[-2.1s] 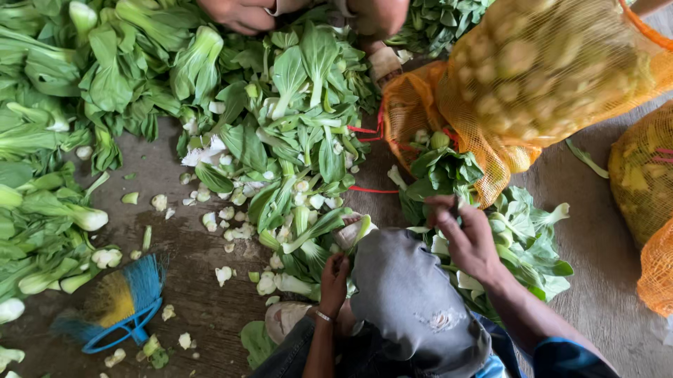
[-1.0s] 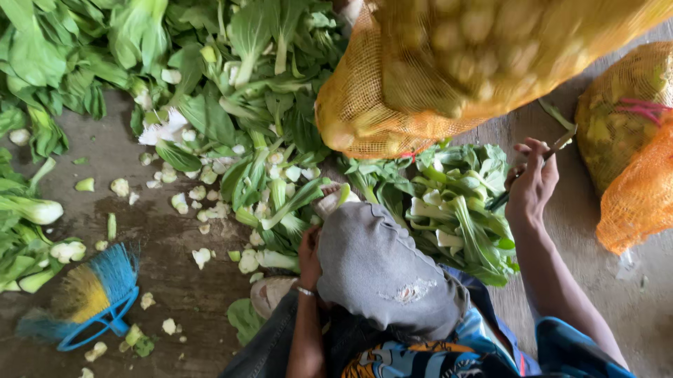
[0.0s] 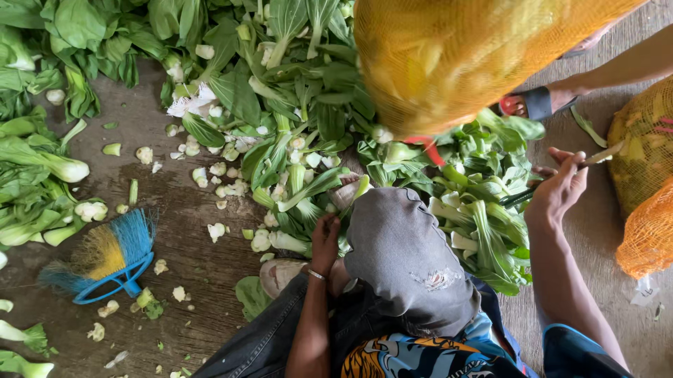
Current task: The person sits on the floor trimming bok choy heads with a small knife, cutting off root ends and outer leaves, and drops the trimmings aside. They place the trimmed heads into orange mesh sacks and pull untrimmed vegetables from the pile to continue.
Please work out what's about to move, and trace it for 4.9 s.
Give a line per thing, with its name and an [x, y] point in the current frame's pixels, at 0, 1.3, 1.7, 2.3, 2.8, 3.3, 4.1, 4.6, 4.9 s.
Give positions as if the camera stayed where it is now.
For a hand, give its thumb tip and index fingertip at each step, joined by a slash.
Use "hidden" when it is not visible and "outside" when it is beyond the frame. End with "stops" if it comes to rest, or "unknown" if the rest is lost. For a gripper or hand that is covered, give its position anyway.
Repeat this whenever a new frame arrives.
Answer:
small knife with teal handle: [568, 173] [473, 180] [461, 137] [340, 131] [318, 182] [322, 201] [297, 188] [297, 243] [297, 253]
long pale bok choy head: hidden [299, 173] [258, 173] [315, 191] [289, 220] [286, 220] [282, 238] [277, 240] [277, 246]
left hand: [337, 219]/[336, 212] [330, 189]/[283, 183] [244, 183]/[245, 185] [342, 288]/[312, 242] [326, 233]/[282, 193] [305, 226]/[272, 206] [304, 240]/[268, 213] [312, 235]/[253, 226] [311, 239]/[259, 233]
right hand: [584, 153]/[562, 155] [456, 189]/[456, 181] [439, 149]/[434, 140] [321, 118]/[292, 129] [313, 228]/[288, 191] [318, 221]/[301, 196] [309, 194]/[292, 193] [305, 245]/[299, 222] [306, 259]/[309, 229]

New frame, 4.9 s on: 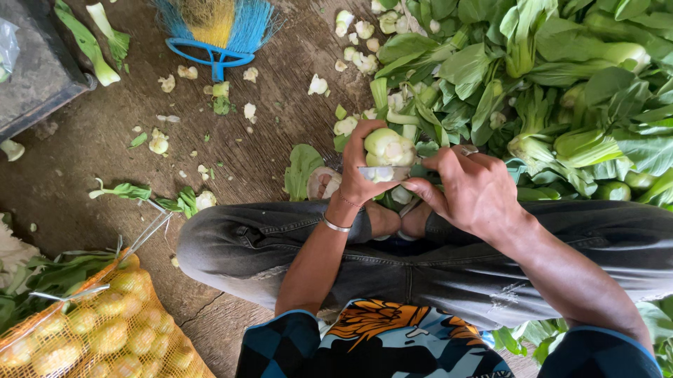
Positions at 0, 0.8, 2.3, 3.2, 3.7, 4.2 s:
small knife with teal handle: [408, 173] [476, 109] [501, 57] [537, 17] [470, 184] [429, 176]
long pale bok choy head: [388, 151] [387, 177] hidden hidden hidden hidden
leafy bok choy head: hidden hidden hidden [475, 5] [362, 103] [409, 152]
left hand: [412, 168]/[381, 125] [413, 191]/[385, 148] [314, 113]/[317, 108] [380, 125]/[396, 124] [369, 119]/[356, 100] [422, 190]/[417, 134]
right hand: [411, 185]/[437, 163] [473, 119]/[492, 115] [480, 70]/[501, 60] [495, 40]/[514, 1] [458, 198]/[462, 179] [424, 189]/[435, 168]

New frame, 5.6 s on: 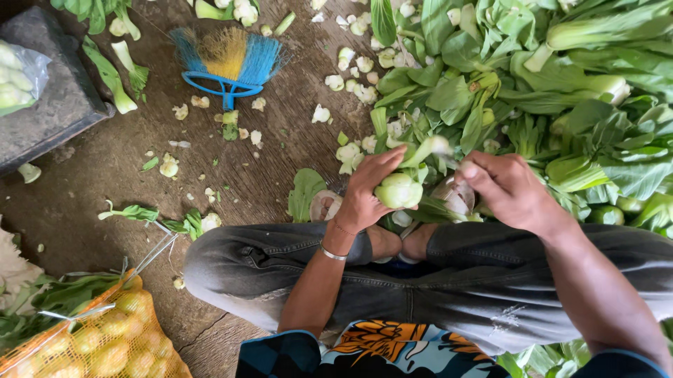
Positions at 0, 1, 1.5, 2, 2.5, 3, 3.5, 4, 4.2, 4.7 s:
small knife with teal handle: [454, 168] hidden hidden hidden [534, 177] [610, 109] [438, 168] [462, 180] [427, 190] [406, 185]
leafy bok choy head: [400, 190] [515, 226] hidden hidden hidden hidden hidden hidden hidden hidden
large thick bok choy head: hidden hidden hidden hidden hidden [586, 113] [408, 174] [380, 159] [384, 159] [393, 164]
left hand: [415, 207]/[403, 161] [385, 216]/[377, 177] [399, 214]/[390, 179] [394, 215]/[385, 183] [392, 221]/[386, 187] [417, 205]/[408, 167] [419, 207]/[410, 141] [404, 187]/[370, 136] [408, 185]/[372, 136] [412, 194]/[388, 144]
right hand: [464, 169]/[465, 181] [558, 229]/[576, 204] outside unknown

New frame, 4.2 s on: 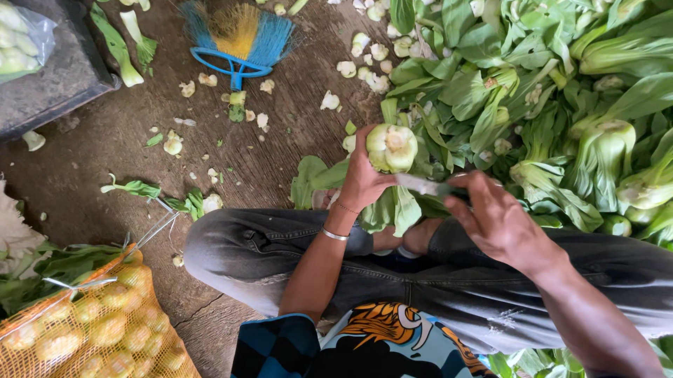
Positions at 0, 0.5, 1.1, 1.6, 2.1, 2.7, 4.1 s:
small knife with teal handle: [433, 188] [412, 181] [420, 185] [476, 149] [451, 159] [486, 162] [477, 142]
large thick bok choy head: [391, 152] [400, 158] [397, 174] [416, 178] [413, 208] [441, 190] [426, 195]
left hand: [414, 181]/[381, 127] [418, 190]/[397, 137] [412, 199]/[396, 147] [429, 209]/[423, 158] [429, 200]/[400, 139] [428, 193]/[422, 147] [437, 221]/[437, 171]
right hand: [453, 205]/[464, 185] [432, 195]/[444, 177] [435, 200]/[443, 185] [468, 162]/[478, 145] [437, 172]/[438, 156] [464, 188]/[459, 155] [463, 162]/[488, 150]

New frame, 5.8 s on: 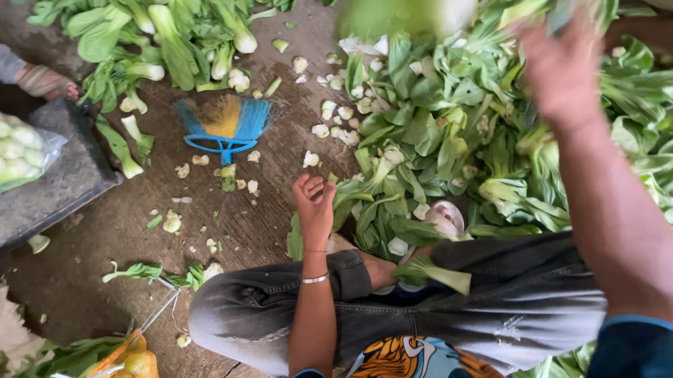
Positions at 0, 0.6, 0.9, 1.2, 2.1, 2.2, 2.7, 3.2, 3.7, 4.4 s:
small knife with teal handle: [557, 19] [476, 186] [470, 155] [413, 200] [428, 190] [415, 230] [412, 227] [447, 210] [484, 178] [461, 139]
small pale bok choy head: [510, 197] [463, 185] [448, 181] [406, 220] [385, 225] [387, 228] [389, 241] [382, 226] hidden hidden
left hand: [332, 183]/[310, 174] [367, 200]/[350, 184] [399, 220]/[379, 183] [422, 240]/[409, 201] [390, 246]/[397, 209] [392, 250]/[398, 212] [391, 264]/[406, 237] [365, 191]/[374, 196] [308, 169]/[304, 159] [328, 185]/[319, 174]
right hand: [494, 67]/[492, 51] [474, 210]/[483, 175] [455, 194]/[463, 161] [409, 231]/[403, 194] [424, 209]/[432, 191] [416, 240]/[432, 221] [421, 236]/[432, 220] [444, 213]/[463, 216] [484, 195]/[494, 177] [441, 163]/[451, 136]

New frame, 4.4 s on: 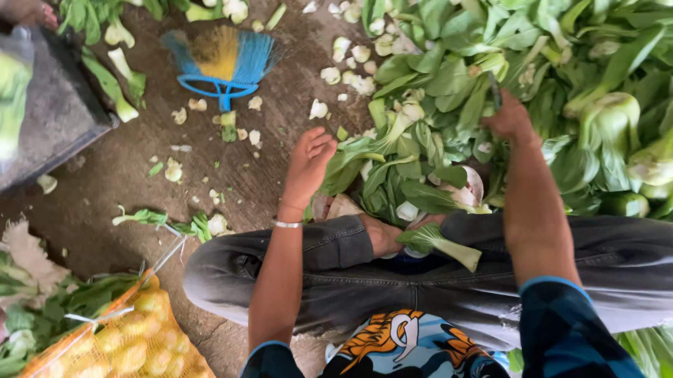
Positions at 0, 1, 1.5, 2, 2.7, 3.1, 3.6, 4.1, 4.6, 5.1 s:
small knife with teal handle: [495, 92] [409, 202] [426, 149] [445, 179] [487, 55] [481, 91] [479, 76] [428, 161] [390, 189] [396, 184]
small green bok choy head: hidden [381, 175] [393, 198] [436, 219] outside hidden hidden hidden hidden hidden
loose-leaved bok choy head: hidden hidden hidden hidden hidden [471, 84] [436, 82] [373, 166] stops
left hand: [333, 143]/[325, 129] [405, 188]/[386, 160] [402, 205]/[396, 179] [396, 233]/[384, 196] [399, 246]/[396, 218] [398, 245]/[392, 220] [397, 173]/[389, 165] [389, 175]/[381, 140] [393, 191]/[377, 168] [397, 189]/[380, 167]
right hand: [467, 121]/[484, 87] [404, 214]/[431, 197] [425, 175]/[448, 171] [442, 209]/[457, 184] [469, 71]/[478, 66] [456, 88]/[497, 88] [444, 94]/[477, 59] [417, 182]/[434, 154] [395, 201]/[412, 182] [397, 197]/[415, 178]

